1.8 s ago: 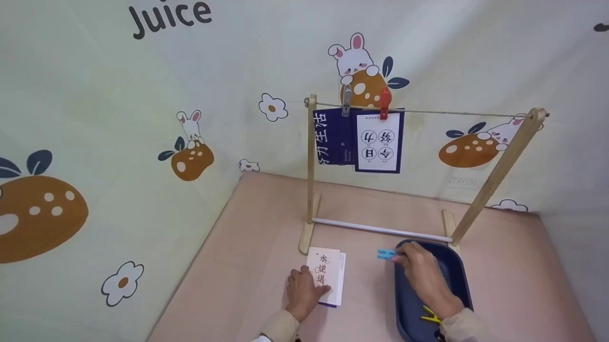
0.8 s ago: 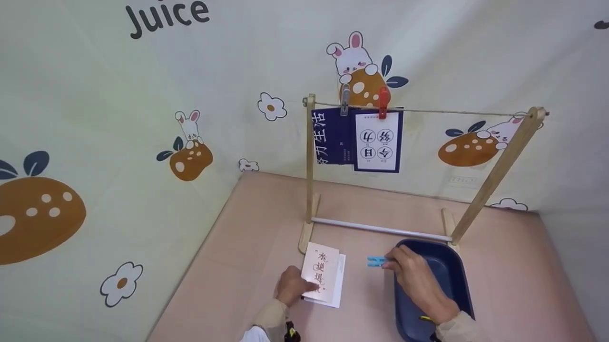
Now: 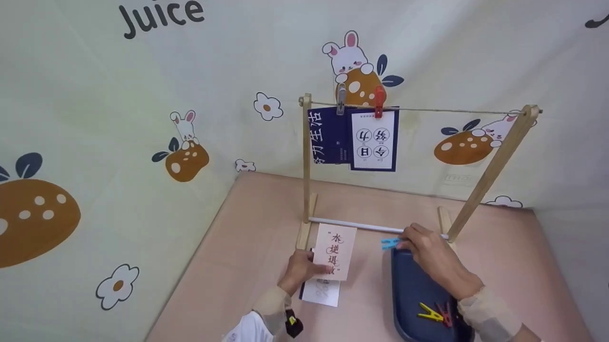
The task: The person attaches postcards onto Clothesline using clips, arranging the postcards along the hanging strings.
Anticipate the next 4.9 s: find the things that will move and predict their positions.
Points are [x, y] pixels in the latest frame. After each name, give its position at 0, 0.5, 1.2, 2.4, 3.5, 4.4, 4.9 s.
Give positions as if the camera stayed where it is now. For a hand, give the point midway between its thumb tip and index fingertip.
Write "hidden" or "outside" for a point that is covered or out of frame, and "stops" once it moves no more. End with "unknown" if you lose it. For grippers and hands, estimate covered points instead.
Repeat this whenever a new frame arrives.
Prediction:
pink postcard with red characters: [334, 252] [362, 220] [390, 161] [401, 138] [403, 143] stops
light blue clip: [390, 244] [403, 208] [425, 130] [418, 105] [416, 106] [416, 108] [418, 103]
left hand: [325, 267] [352, 237] [379, 181] [390, 157] [381, 164] [376, 173] [380, 187]
right hand: [394, 245] [407, 210] [432, 131] [418, 99] [410, 98] [415, 119] [421, 144]

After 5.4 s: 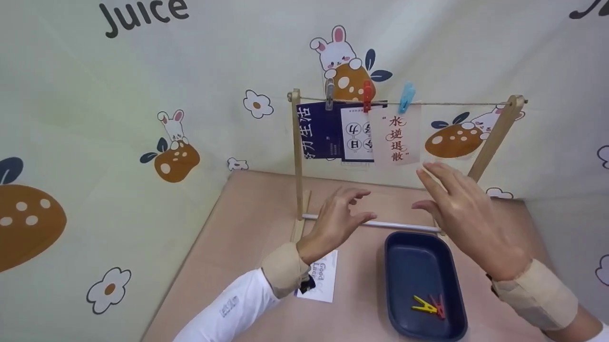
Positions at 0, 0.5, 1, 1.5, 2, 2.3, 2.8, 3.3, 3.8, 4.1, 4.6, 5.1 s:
yellow clip: [424, 305] [424, 305] [424, 305] [424, 305] [424, 305] hidden hidden hidden hidden hidden hidden [406, 292]
left hand: [369, 206] [372, 237] [382, 262] [384, 280] [387, 292] [390, 299] [396, 314] [396, 316] [396, 315] [393, 313] [372, 297] [327, 277]
right hand: [414, 190] [415, 223] [409, 248] [398, 265] [402, 277] [402, 290] [403, 305] [407, 309] [406, 308] [406, 307] [409, 309] [396, 286]

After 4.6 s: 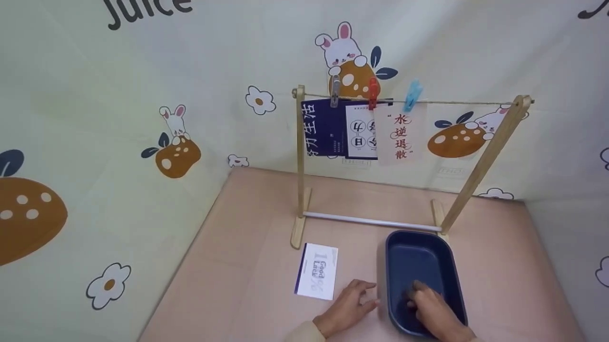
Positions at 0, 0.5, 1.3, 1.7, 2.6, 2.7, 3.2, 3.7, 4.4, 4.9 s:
white Good Luck postcard: [318, 272] [318, 272] [320, 271] [316, 271] [342, 238] [350, 230] [398, 186] [428, 150] [428, 137] [429, 137]
yellow clip: hidden [409, 291] [393, 302] [399, 286] [411, 255] [417, 247] [436, 183] [462, 115] [456, 88] [447, 99]
left hand: [373, 296] [328, 276] [309, 274] [306, 277] [331, 246] [338, 239] [384, 196] [413, 162] [413, 148] [413, 147]
right hand: [409, 308] [397, 285] [371, 286] [369, 289] [400, 248] [407, 239] [435, 172] [468, 97] [461, 68] [450, 79]

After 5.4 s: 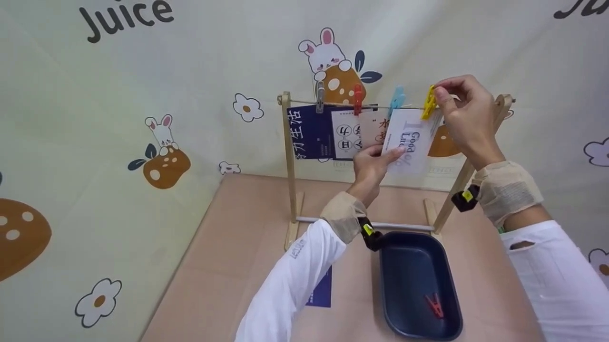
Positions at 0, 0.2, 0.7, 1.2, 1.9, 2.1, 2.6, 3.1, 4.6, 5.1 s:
left hand: [395, 151] [392, 154] [379, 152] [377, 159] [385, 205] [386, 215] [387, 243] [387, 262] [388, 300] [386, 303]
right hand: [434, 89] [437, 87] [451, 107] [450, 136] [437, 184] [431, 193] [411, 228] [406, 251] [416, 301] [419, 311]

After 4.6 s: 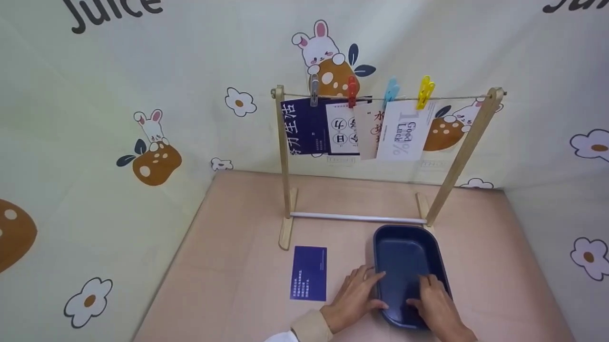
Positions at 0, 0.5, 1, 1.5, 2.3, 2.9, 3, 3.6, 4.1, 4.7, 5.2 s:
navy postcard with small white text: [309, 273] [309, 273] [309, 273] [309, 273] [309, 273] [309, 273] [309, 273] [311, 275] [308, 276] [312, 269] [327, 255]
red clip: hidden hidden hidden hidden hidden [401, 276] [398, 273] [386, 260] [379, 263] [380, 262] [389, 245]
left hand: [383, 291] [381, 295] [380, 294] [379, 294] [357, 286] [310, 271] [305, 269] [299, 274] [297, 277] [297, 274] [317, 263]
right hand: [410, 292] [413, 301] [415, 302] [413, 306] [409, 288] [390, 275] [388, 272] [376, 259] [369, 261] [372, 262] [384, 243]

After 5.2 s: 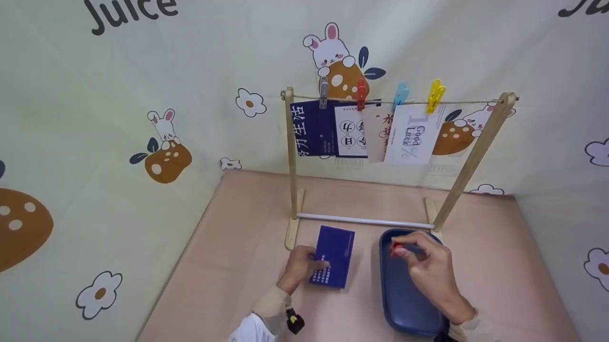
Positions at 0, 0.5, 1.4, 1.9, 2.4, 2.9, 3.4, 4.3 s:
navy postcard with small white text: [332, 256] [373, 225] [430, 159] [451, 138] stops
red clip: [395, 249] [423, 207] [468, 120] [480, 88] [478, 97] stops
left hand: [322, 264] [361, 233] [415, 172] [428, 149] [432, 146] [429, 144] [409, 156] [304, 170]
right hand: [390, 247] [417, 205] [466, 114] [481, 79] [477, 85] [473, 86] [482, 88] [514, 155]

